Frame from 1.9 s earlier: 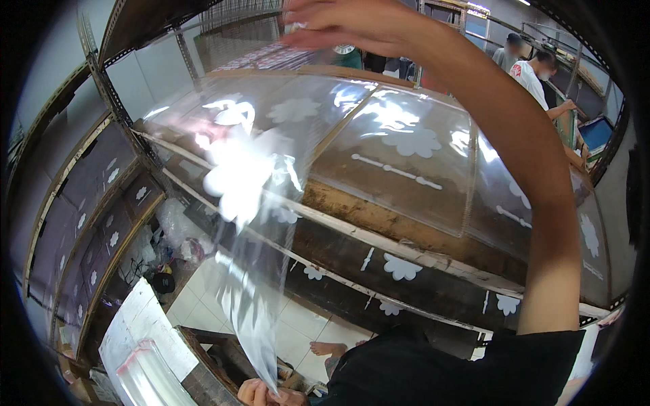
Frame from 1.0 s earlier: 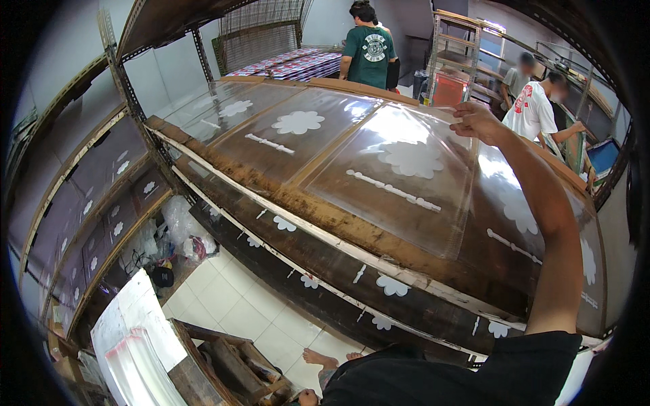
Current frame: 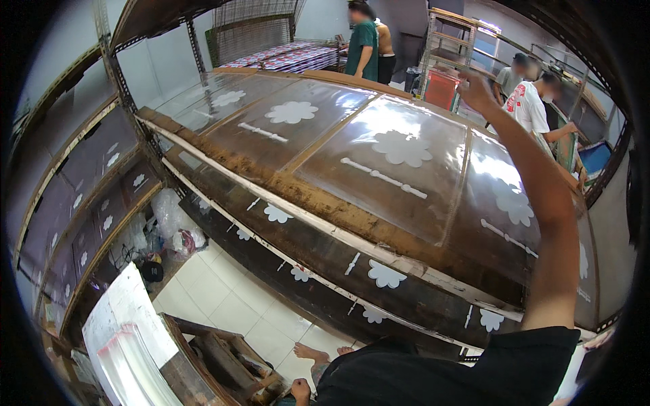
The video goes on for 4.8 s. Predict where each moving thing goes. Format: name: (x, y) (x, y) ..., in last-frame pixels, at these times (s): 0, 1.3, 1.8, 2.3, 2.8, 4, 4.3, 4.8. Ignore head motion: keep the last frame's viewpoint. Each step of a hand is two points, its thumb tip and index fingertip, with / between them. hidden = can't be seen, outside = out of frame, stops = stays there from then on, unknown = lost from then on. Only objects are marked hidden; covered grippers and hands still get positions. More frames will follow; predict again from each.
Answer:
clear plastic sheet with white flower print: hidden hidden hidden hidden hidden outside outside (192, 375)
left hand: (302, 377)/(303, 379) (260, 370)/(259, 368) (212, 373)/(207, 372) (220, 385)/(207, 390) (219, 383)/(207, 389) (159, 395)/(137, 398) (149, 374)/(136, 372) (196, 325)/(180, 319)
right hand: (458, 86)/(457, 72) (254, 314)/(258, 315) (290, 311)/(293, 310) (264, 305)/(265, 304) (260, 300)/(261, 299) (264, 301)/(265, 299) (264, 307)/(263, 305) (186, 323)/(179, 313)

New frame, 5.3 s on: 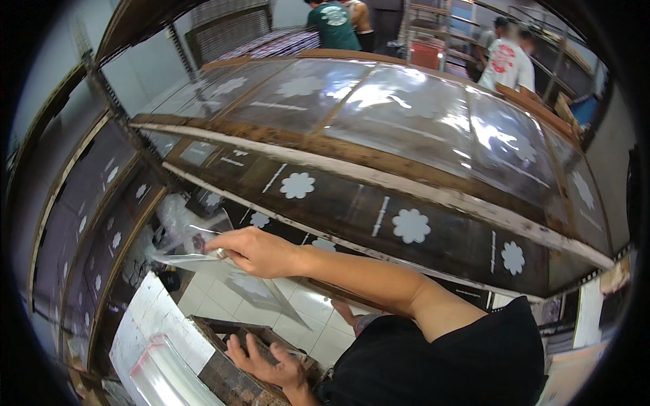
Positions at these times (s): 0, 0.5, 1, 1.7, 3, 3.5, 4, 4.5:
clear plastic sheet with white flower print: (249, 282) (445, 240) (546, 156) (517, 144) (514, 145) (507, 145) stops
left hand: (272, 345)/(246, 337) (291, 319)/(281, 312) (353, 357)/(350, 361) (359, 355)/(356, 358) (351, 361)/(346, 362) (350, 362)/(348, 365) (306, 345)/(299, 342) (272, 374)/(255, 379)
right hand: (230, 258)/(211, 247) (508, 76)/(480, 30) (550, 110)/(542, 96) (525, 111)/(521, 103) (524, 112)/(518, 103) (517, 101)/(517, 92) (291, 61)/(256, 49) (213, 303)/(211, 303)

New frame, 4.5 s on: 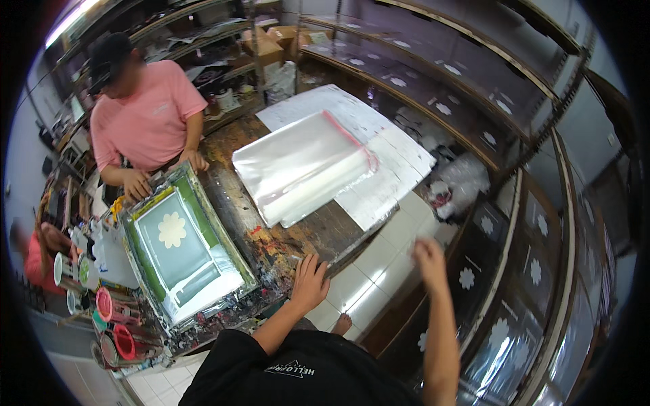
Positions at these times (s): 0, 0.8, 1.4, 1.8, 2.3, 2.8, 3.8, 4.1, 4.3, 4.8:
clear plastic sheet with white flower print: hidden hidden (241, 188) (272, 194) (342, 257) (402, 403) hidden hidden hidden hidden
left hand: (328, 281)/(325, 263) (329, 280)/(322, 263) (311, 214)/(303, 187) (337, 192)/(337, 175) (401, 296)/(410, 273) (372, 370)/(394, 351) (323, 377)/(328, 371) (315, 378)/(318, 374) (313, 379)/(315, 375) (308, 375)/(309, 372)
right hand: (419, 246)/(416, 241) (409, 302)/(407, 302) (404, 326)/(402, 327) (398, 310)/(398, 307) (419, 279)/(426, 267) outside unknown

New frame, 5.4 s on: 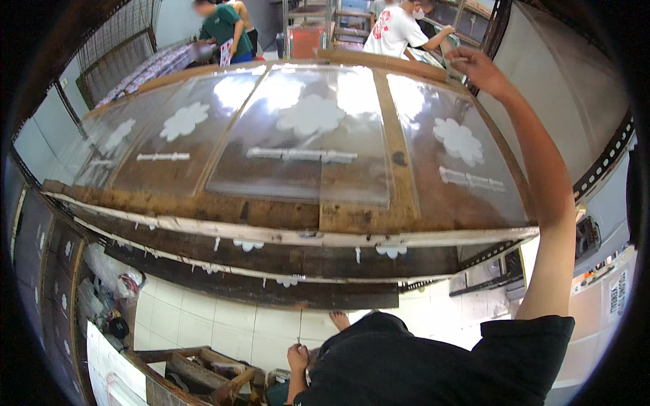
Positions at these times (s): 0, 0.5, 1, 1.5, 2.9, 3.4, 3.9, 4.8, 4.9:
clear plastic sheet with white flower print: hidden hidden hidden hidden (153, 401) (187, 352) (331, 182) (376, 165) (377, 165)
left hand: (305, 347)/(300, 345) (286, 358)/(282, 357) (290, 377)/(289, 377) (265, 361)/(262, 361) (170, 366)/(156, 358) (242, 334)/(218, 321) (331, 343)/(314, 336) (351, 378)/(343, 378) (349, 379)/(342, 379)
right hand: (453, 61)/(450, 58) (380, 250)/(380, 232) (377, 232)/(384, 213) (313, 203)/(309, 191) (138, 336)/(143, 341) (191, 298)/(182, 294) (392, 154)/(389, 147) (433, 165)/(429, 156) (433, 166)/(429, 156)

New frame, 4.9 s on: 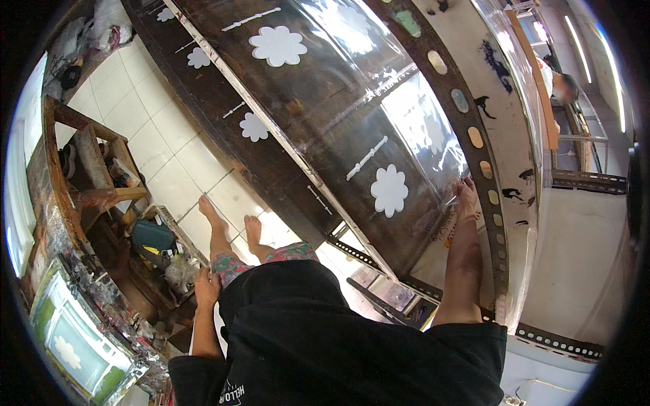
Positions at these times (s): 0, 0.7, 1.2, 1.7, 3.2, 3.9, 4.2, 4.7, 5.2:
clear plastic sheet with white flower print: (425, 131) (427, 131) (426, 129) (425, 145) stops
left hand: (214, 275)/(208, 269) (212, 279)/(207, 272) (215, 273)/(209, 267) (201, 248)/(193, 240) (66, 178)/(64, 178) unknown
right hand: (459, 185)/(465, 176) (465, 189)/(467, 182) (457, 187)/(460, 181) (377, 94)/(376, 81) (158, 102)/(159, 103) (183, 101)/(185, 103) (144, 98)/(147, 101) (93, 110)/(95, 111) (84, 83)/(86, 67)

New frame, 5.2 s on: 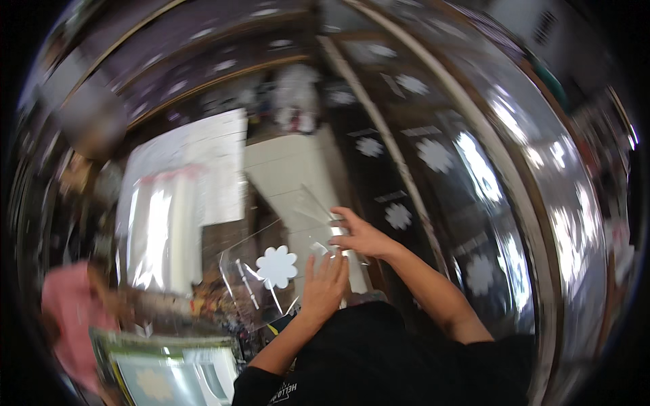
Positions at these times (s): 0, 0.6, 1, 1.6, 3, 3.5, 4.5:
clear plastic sheet with white flower print: (277, 266) (436, 291) (473, 366) (472, 377) (491, 372) hidden hidden
left hand: (340, 279)/(343, 260) (390, 336)/(402, 326) (346, 318)/(348, 312) (345, 329)/(342, 328) (336, 333)/(334, 332) (335, 324)/(333, 321) (317, 303)/(314, 299)
right hand: (335, 237)/(330, 212) (490, 317)/(493, 307) (495, 395)/(497, 391) outside/(492, 405) (497, 405)/(501, 405) (505, 325)/(512, 313) (355, 280)/(353, 278)

